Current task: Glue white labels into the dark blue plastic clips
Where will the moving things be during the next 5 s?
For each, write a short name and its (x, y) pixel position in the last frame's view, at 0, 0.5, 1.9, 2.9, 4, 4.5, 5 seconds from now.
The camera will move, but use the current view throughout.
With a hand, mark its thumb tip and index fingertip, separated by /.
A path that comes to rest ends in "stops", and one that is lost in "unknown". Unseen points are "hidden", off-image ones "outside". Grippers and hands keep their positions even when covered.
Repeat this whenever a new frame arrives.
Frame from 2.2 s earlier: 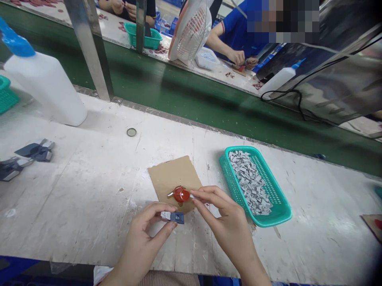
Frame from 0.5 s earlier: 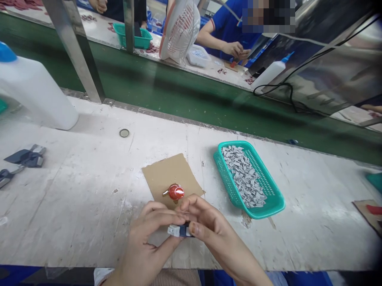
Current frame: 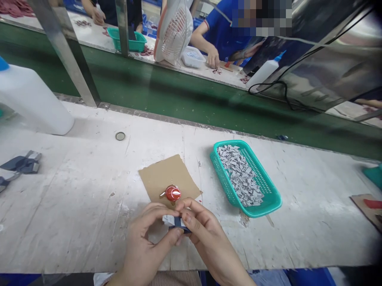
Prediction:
dark blue plastic clip: (176, 222) (178, 223) (49, 194) stops
dark blue plastic clip: (282, 137) (282, 137) (282, 137) (236, 127) (177, 229) (160, 220) (158, 220)
small white label: hidden hidden (243, 155) (247, 123) (184, 206) (181, 191) (177, 192)
right hand: (182, 211)/(177, 214) (184, 209)/(176, 209) (242, 153)/(242, 155) (252, 116)/(243, 128) (191, 212)/(186, 211) (187, 197)/(183, 198) (184, 198)/(176, 196)

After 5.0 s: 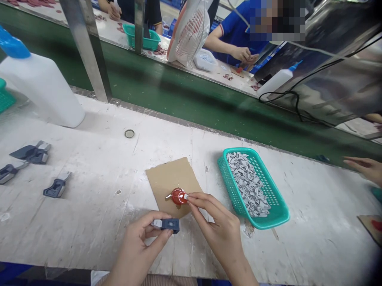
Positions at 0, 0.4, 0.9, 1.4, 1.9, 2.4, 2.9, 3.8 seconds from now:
dark blue plastic clip: (167, 225) (169, 224) (178, 220) (178, 224) (178, 226) (178, 225) (185, 232) (180, 228)
small white label: (186, 196) (186, 196) (194, 211) (185, 222) (184, 225) (182, 223) (189, 231) (186, 227)
left hand: (171, 226)/(172, 220) (170, 226)/(173, 220) (179, 224)/(181, 215) (181, 228)/(182, 219) (179, 228)/(183, 220) (185, 227)/(183, 217) (196, 231)/(193, 216) (186, 226)/(183, 215)
right hand: (193, 203)/(185, 200) (193, 204)/(186, 201) (198, 216)/(197, 215) (193, 229)/(189, 231) (193, 232)/(186, 232) (195, 241)/(185, 229) (186, 239)/(180, 217) (182, 233)/(177, 211)

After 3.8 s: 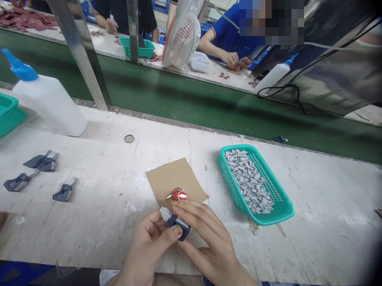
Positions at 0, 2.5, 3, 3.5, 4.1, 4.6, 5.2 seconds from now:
dark blue plastic clip: (176, 223) hidden (45, 189) stops
dark blue plastic clip: (281, 139) (281, 139) (245, 124) (232, 119) (187, 238) (190, 240) (169, 226)
small white label: hidden (248, 159) (240, 122) (233, 117) (208, 210) (194, 216) (185, 195)
right hand: (179, 229)/(173, 207) (249, 161)/(246, 161) (236, 121)/(236, 121) (230, 117)/(230, 121) (204, 211)/(208, 212) (198, 221)/(197, 223) (191, 202)/(183, 198)

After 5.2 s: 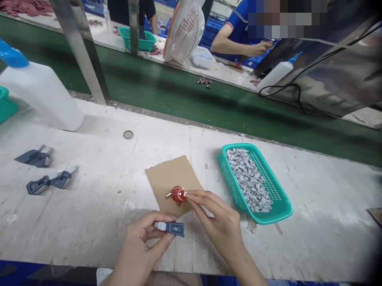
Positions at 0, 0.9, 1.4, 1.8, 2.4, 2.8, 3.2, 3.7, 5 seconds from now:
dark blue plastic clip: (172, 228) (177, 222) (181, 222) (181, 224) (180, 222) (184, 228) (182, 224) (188, 230) (190, 229)
small white label: (186, 194) (195, 198) (190, 219) (188, 222) (183, 218) (188, 224) hidden hidden (195, 228)
left hand: (173, 228)/(173, 222) (178, 221)/(179, 215) (184, 224)/(185, 216) (184, 224)/(184, 216) (182, 220)/(180, 212) (185, 220)/(183, 211) (183, 215)/(184, 205) (189, 220)/(189, 215) (186, 229)/(187, 221)
right hand: (192, 201)/(184, 197) (198, 200)/(197, 197) (196, 224)/(193, 223) (195, 226)/(190, 227) (198, 230)/(185, 224) (181, 236)/(176, 210) (181, 228)/(175, 206) (183, 230)/(179, 207) (218, 233)/(189, 195)

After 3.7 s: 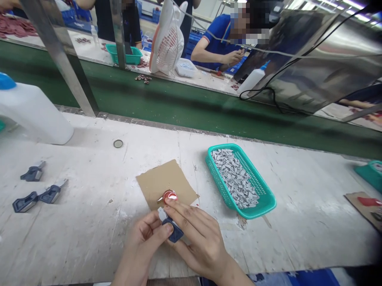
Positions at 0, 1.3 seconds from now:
left hand: (175, 220)/(176, 215) (173, 228)/(172, 221)
right hand: (171, 230)/(165, 208) (198, 227)/(175, 196)

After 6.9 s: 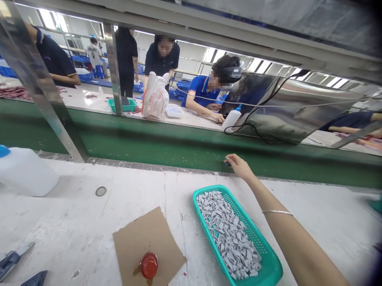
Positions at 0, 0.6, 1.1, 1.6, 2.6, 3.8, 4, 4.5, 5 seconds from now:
dark blue plastic clip: (227, 163) outside outside outside outside outside stops
small white label: hidden outside (165, 258) (149, 263) (145, 262) (155, 264) (155, 267) outside outside
right hand: (225, 154)/(224, 154) outside (166, 264)/(167, 245) (152, 268)/(146, 260) (152, 269)/(144, 268) (155, 268)/(158, 263) (156, 272)/(158, 263) outside outside

